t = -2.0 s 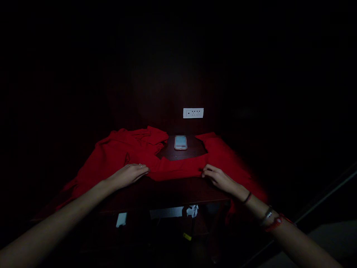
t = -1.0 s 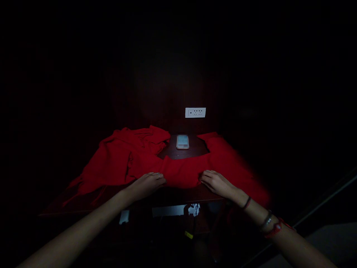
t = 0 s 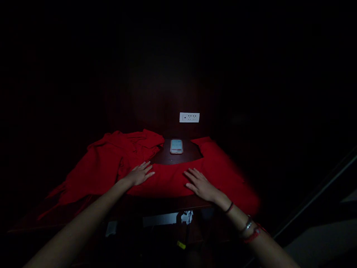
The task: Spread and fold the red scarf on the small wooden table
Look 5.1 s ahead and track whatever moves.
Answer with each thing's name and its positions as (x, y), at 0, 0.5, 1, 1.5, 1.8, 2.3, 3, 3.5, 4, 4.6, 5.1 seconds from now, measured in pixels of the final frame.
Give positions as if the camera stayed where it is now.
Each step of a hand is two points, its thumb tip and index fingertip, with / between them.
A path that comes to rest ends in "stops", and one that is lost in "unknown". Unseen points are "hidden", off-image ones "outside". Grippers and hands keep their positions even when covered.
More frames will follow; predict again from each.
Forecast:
red fringed scarf: (167, 179) (166, 180) (167, 180) (168, 179) (166, 180) (168, 162) (172, 168) (167, 168) (166, 170) (163, 170) (161, 168)
left hand: (153, 173)/(152, 166) (154, 171)/(161, 161) (167, 170)/(166, 161) (172, 165)/(170, 167) (164, 163)/(160, 167) (170, 141)/(169, 142) (213, 150)/(210, 153) (204, 153)/(201, 156) (207, 159)/(204, 159) (201, 162)/(198, 161) (203, 160)/(204, 150)
right hand: (189, 185)/(187, 174) (189, 188)/(188, 177) (191, 188)/(189, 177) (195, 194)/(193, 194) (188, 191)/(187, 191) (203, 174)/(197, 165) (237, 177)/(230, 168) (237, 174)/(233, 174) (242, 181)/(234, 172) (238, 184)/(231, 183) (213, 155)/(207, 153)

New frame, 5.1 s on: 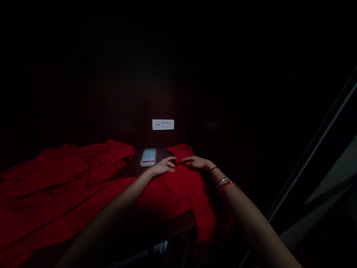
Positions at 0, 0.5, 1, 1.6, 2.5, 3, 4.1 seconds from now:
red fringed scarf: (123, 189) (123, 189) (124, 191) (120, 198) (110, 202) (107, 206) (110, 196)
left hand: (176, 171)/(178, 160) (175, 168)/(176, 160) (173, 172)/(173, 164) (177, 201)/(174, 183) unknown
right hand: (187, 164)/(180, 162) (196, 166)/(196, 165) (196, 164)/(197, 162) (184, 182)/(188, 170) (174, 195)/(179, 178) (127, 185)/(132, 174) (141, 179)/(139, 175)

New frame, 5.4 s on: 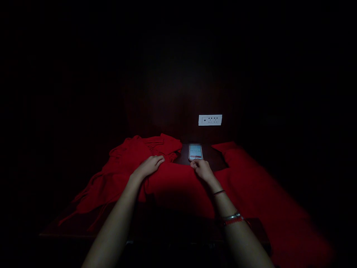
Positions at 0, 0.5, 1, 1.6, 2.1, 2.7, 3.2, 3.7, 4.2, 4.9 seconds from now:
red fringed scarf: (170, 181) (170, 182) (170, 182) (170, 176) (168, 176) (170, 168) (162, 163) (164, 183) (169, 178) (176, 186)
left hand: (165, 161)/(165, 164) (171, 164)/(171, 166) (170, 166)/(171, 166) (151, 163)/(151, 162) (166, 158)/(168, 162) (153, 165)/(159, 161) (94, 135)/(97, 137) (116, 153)/(115, 149) (129, 163)/(131, 165) (179, 174)/(178, 170)
right hand: (193, 165)/(190, 167) (183, 168)/(181, 164) (184, 166)/(184, 168) (201, 163)/(199, 163) (181, 171)/(177, 165) (202, 154)/(199, 151) (202, 153)/(199, 151) (189, 166)/(186, 157) (195, 163)/(198, 156) (206, 174)/(201, 173)

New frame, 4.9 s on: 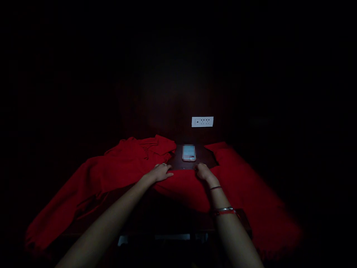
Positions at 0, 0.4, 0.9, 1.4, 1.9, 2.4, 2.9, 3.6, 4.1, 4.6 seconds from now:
red fringed scarf: (170, 185) (170, 181) (172, 177) (171, 178) (172, 178) (174, 182) (172, 173) (172, 174) stops
left hand: (173, 173)/(172, 169) (165, 169)/(164, 170) (166, 160)/(166, 163) (168, 161)/(168, 165) (169, 161)/(168, 165) (174, 175)/(176, 170) (169, 182)/(184, 179) (171, 178)/(177, 176) (168, 180)/(169, 180) (162, 182)/(170, 182)
right hand: (198, 172)/(194, 171) (199, 169)/(195, 170) (203, 168)/(198, 168) (189, 168)/(188, 165) (192, 168)/(189, 170) (192, 166)/(187, 162) (194, 168)/(191, 162) (200, 183)/(195, 174) (201, 184)/(195, 181) (200, 194)/(196, 191)

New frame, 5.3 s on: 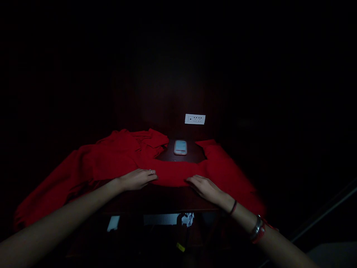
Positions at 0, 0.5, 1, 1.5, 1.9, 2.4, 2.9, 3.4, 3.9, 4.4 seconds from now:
red fringed scarf: (165, 173) (165, 176) (167, 179) (166, 181) (164, 178) (163, 176) (164, 178) (164, 177) (157, 176) (157, 174)
left hand: (151, 179)/(156, 181) (149, 183)/(151, 184) (168, 178)/(171, 167) (177, 177)/(179, 168) (185, 173)/(190, 169) (189, 173)/(195, 169) (171, 177)/(177, 169) unknown
right hand: (192, 185)/(186, 182) (194, 193)/(191, 194) (194, 193)/(191, 194) (194, 192)/(189, 194) (195, 193)/(190, 194) (194, 191)/(191, 192) (192, 204)/(189, 185) (186, 190)/(186, 176) unknown

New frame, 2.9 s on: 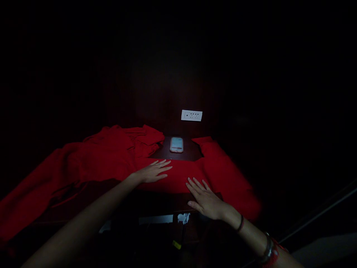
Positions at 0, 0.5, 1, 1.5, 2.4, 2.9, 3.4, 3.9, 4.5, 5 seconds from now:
red fringed scarf: (160, 177) (159, 176) (152, 175) (151, 173) (151, 170) (151, 165) (150, 169) (151, 176) (150, 177) (149, 179)
right hand: (189, 204)/(186, 184) (182, 189)/(183, 175) unknown

